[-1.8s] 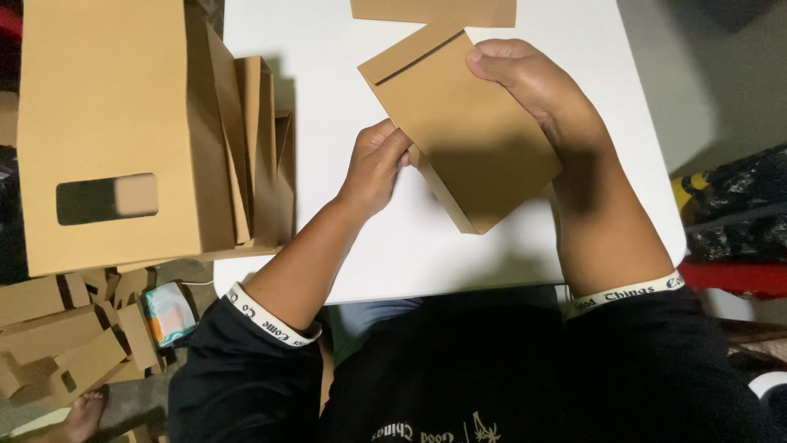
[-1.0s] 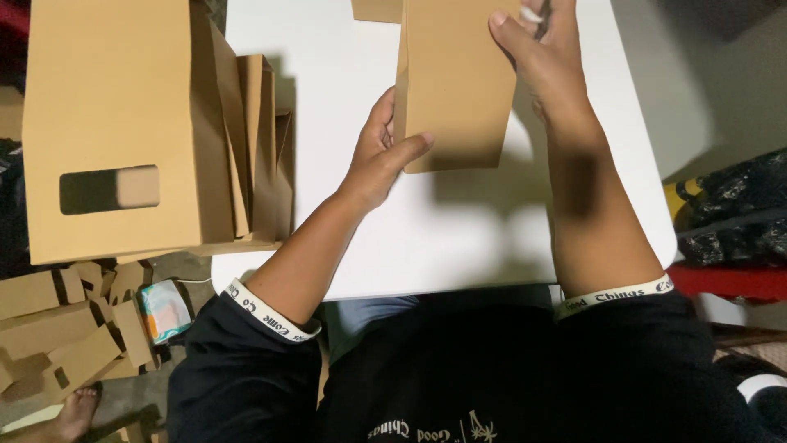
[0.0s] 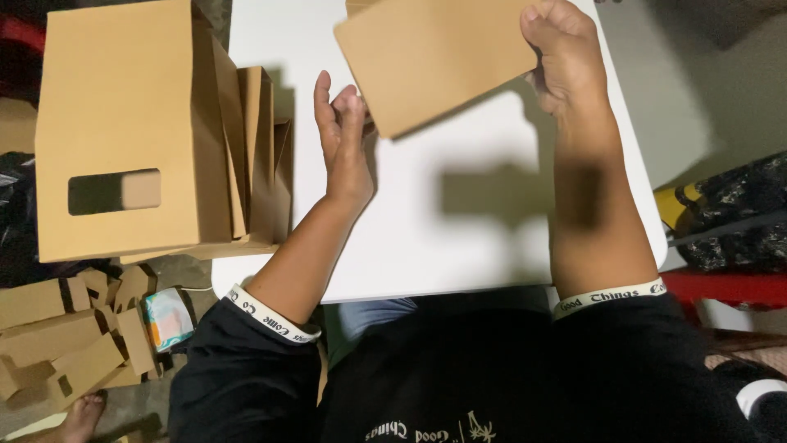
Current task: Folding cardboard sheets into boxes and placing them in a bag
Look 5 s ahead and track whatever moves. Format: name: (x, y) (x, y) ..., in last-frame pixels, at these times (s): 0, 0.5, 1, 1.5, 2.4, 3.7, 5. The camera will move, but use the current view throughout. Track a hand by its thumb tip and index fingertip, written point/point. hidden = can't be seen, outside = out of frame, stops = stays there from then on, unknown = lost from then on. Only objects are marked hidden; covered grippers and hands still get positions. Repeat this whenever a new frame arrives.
brown cardboard window box: (440, 55) (376, 95) (372, 106) (374, 111) (400, 106) (381, 105) (389, 73)
left hand: (350, 104)/(323, 79) (437, 158)/(436, 124) (447, 187)/(434, 154) (448, 174)/(445, 170) (474, 176)/(450, 158) (467, 179)/(440, 167) (456, 177)/(427, 145)
right hand: (523, 14)/(516, 18) (441, 119)/(439, 87) (480, 114)/(473, 114) (448, 183)/(432, 146) (464, 102)/(468, 100) (446, 115)/(432, 89) (456, 91)/(452, 76)

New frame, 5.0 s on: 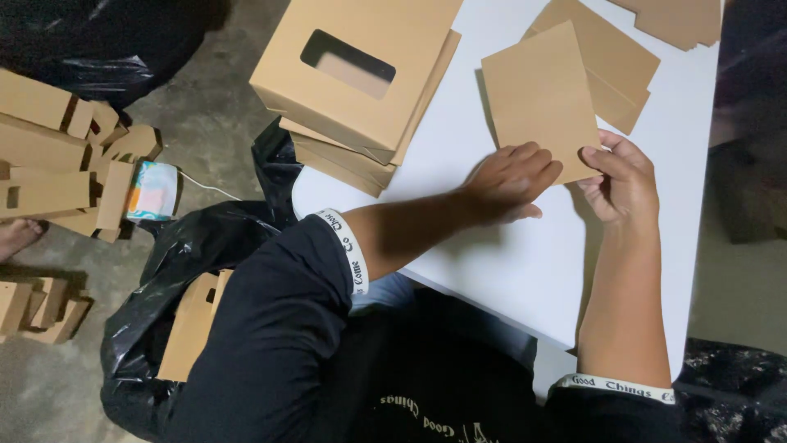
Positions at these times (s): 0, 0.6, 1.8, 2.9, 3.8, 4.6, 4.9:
brown cardboard window box: (541, 105) (579, 113) (602, 135) (339, 14) (325, 9) (332, 18) (340, 22)
left hand: (535, 217)/(540, 179) (511, 94)/(512, 86) (542, 120)/(504, 133) (233, 19)/outside (283, 31)/outside (318, 63)/outside (327, 67)/outside
right hand: (586, 151)/(586, 137) (666, 134)/(669, 122) (728, 135)/(670, 115) (595, 153)/(584, 148) (593, 161)/(583, 149) stops

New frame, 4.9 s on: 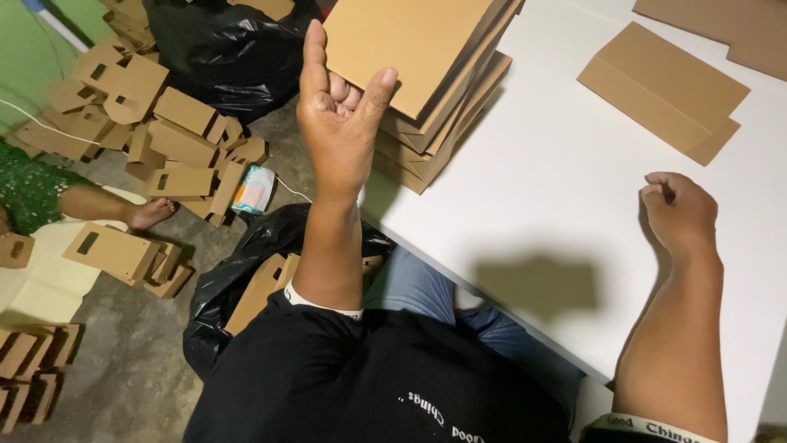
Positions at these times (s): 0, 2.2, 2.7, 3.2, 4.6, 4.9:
brown cardboard window box: (403, 43) hidden (222, 294) (313, 254) (245, 332) hidden
small stack of folded cardboard boxes: (437, 98) hidden (263, 275) (323, 233) (254, 316) (252, 321)
black plastic bag of boxes: (252, 283) (252, 283) (252, 283) (252, 283) (145, 345) (109, 350)

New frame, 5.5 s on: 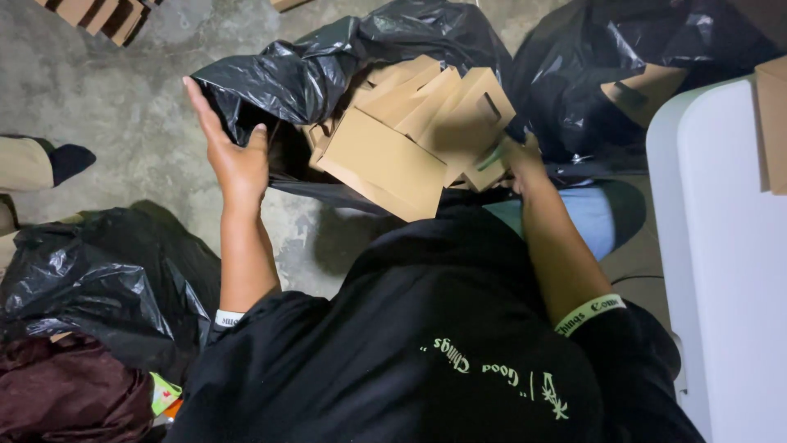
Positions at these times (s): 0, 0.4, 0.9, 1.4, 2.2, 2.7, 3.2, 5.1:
stack of folded cardboard boxes: (772, 123) (772, 123) (772, 123) (772, 123) (772, 123) (772, 123) (772, 123) outside
black plastic bag of boxes: (363, 117) (363, 115) (354, 111) (359, 123) (387, 114) (403, 101) (390, 120) (405, 151)
left hand: (258, 128)/(184, 81) (278, 131)/(216, 96) (271, 136)/(207, 112) (264, 147)/(205, 126) (237, 126)/(240, 126) (284, 142)/(288, 131) (230, 106)/(238, 97) outside
right hand: (501, 136)/(528, 135) (488, 142)/(484, 127) (467, 148)/(459, 135) (490, 160)/(494, 154) (605, 85)/(597, 75) (574, 87)/(571, 72) (550, 112)/(532, 108) outside

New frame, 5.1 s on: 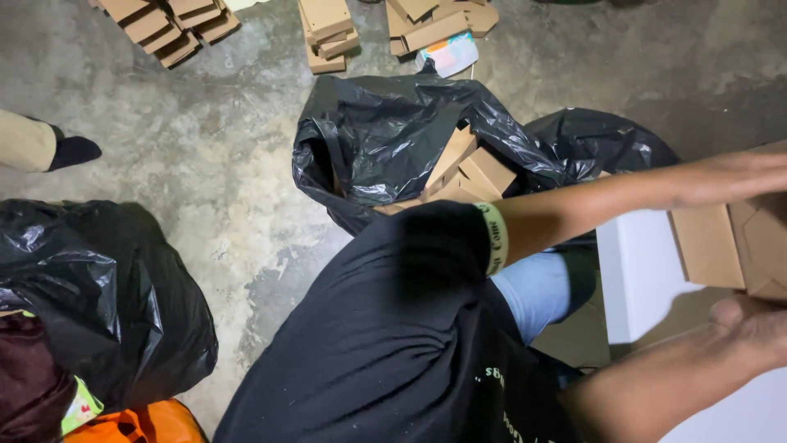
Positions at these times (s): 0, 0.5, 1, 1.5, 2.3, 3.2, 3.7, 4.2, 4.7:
stack of folded cardboard boxes: (738, 240) (740, 232) (685, 185) (493, 161) (536, 168) (445, 177) (418, 165) (424, 180) (424, 180)
black plastic bag of boxes: (418, 154) (418, 154) (418, 154) (418, 154) (394, 140) (408, 148) (383, 150) (410, 148) (432, 152)
left hand: outside (756, 254)/(722, 177) (597, 260)/(596, 179) (467, 241)/(445, 189) (387, 209)/(407, 174) (418, 32)/(414, 32) (389, 36)/(388, 29) (372, 106)/(364, 53) (377, 90)/(384, 92)
right hand: outside (761, 313)/(761, 276) (666, 340)/(675, 312) (521, 232)/(514, 179) (565, 241)/(553, 203) (497, 206)/(478, 175) (463, 197)/(465, 183) (506, 214)/(505, 197) (468, 235)/(466, 227)

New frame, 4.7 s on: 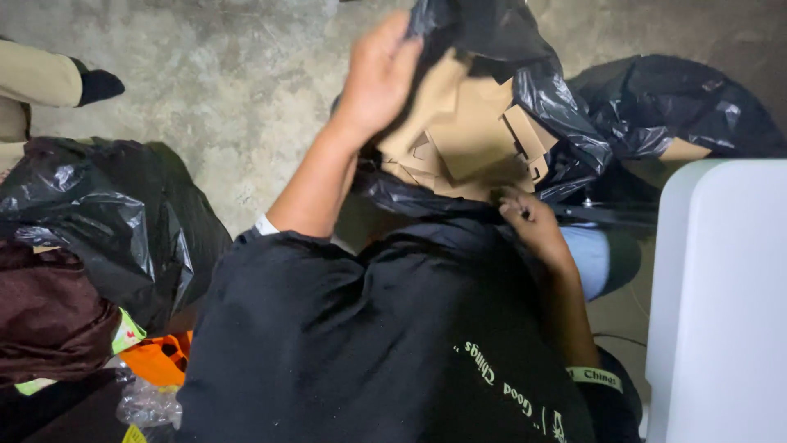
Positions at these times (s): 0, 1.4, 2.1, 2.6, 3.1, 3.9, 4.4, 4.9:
stack of folded cardboard boxes: (470, 135) (470, 135) (470, 135) (470, 135) (470, 135) (470, 135) (470, 135) (453, 149)
black plastic bag of boxes: (473, 117) (496, 119) (472, 122) (485, 116) (452, 132) (440, 126) (457, 129) (458, 125)
left hand: (415, 39)/(423, 42) (438, 12)/(438, 22) (413, 86)/(393, 45) (522, 185)/(520, 125) (416, 229)/(426, 215) (401, 223)/(395, 198) (380, 202)/(380, 196) (403, 243)/(404, 238)
right hand: (504, 208)/(502, 197) (469, 215)/(462, 208) (478, 210)/(477, 201) (504, 215)/(499, 201) (533, 263)/(533, 250) (546, 264)/(547, 251) (478, 226)/(483, 203) (448, 163)/(456, 153)

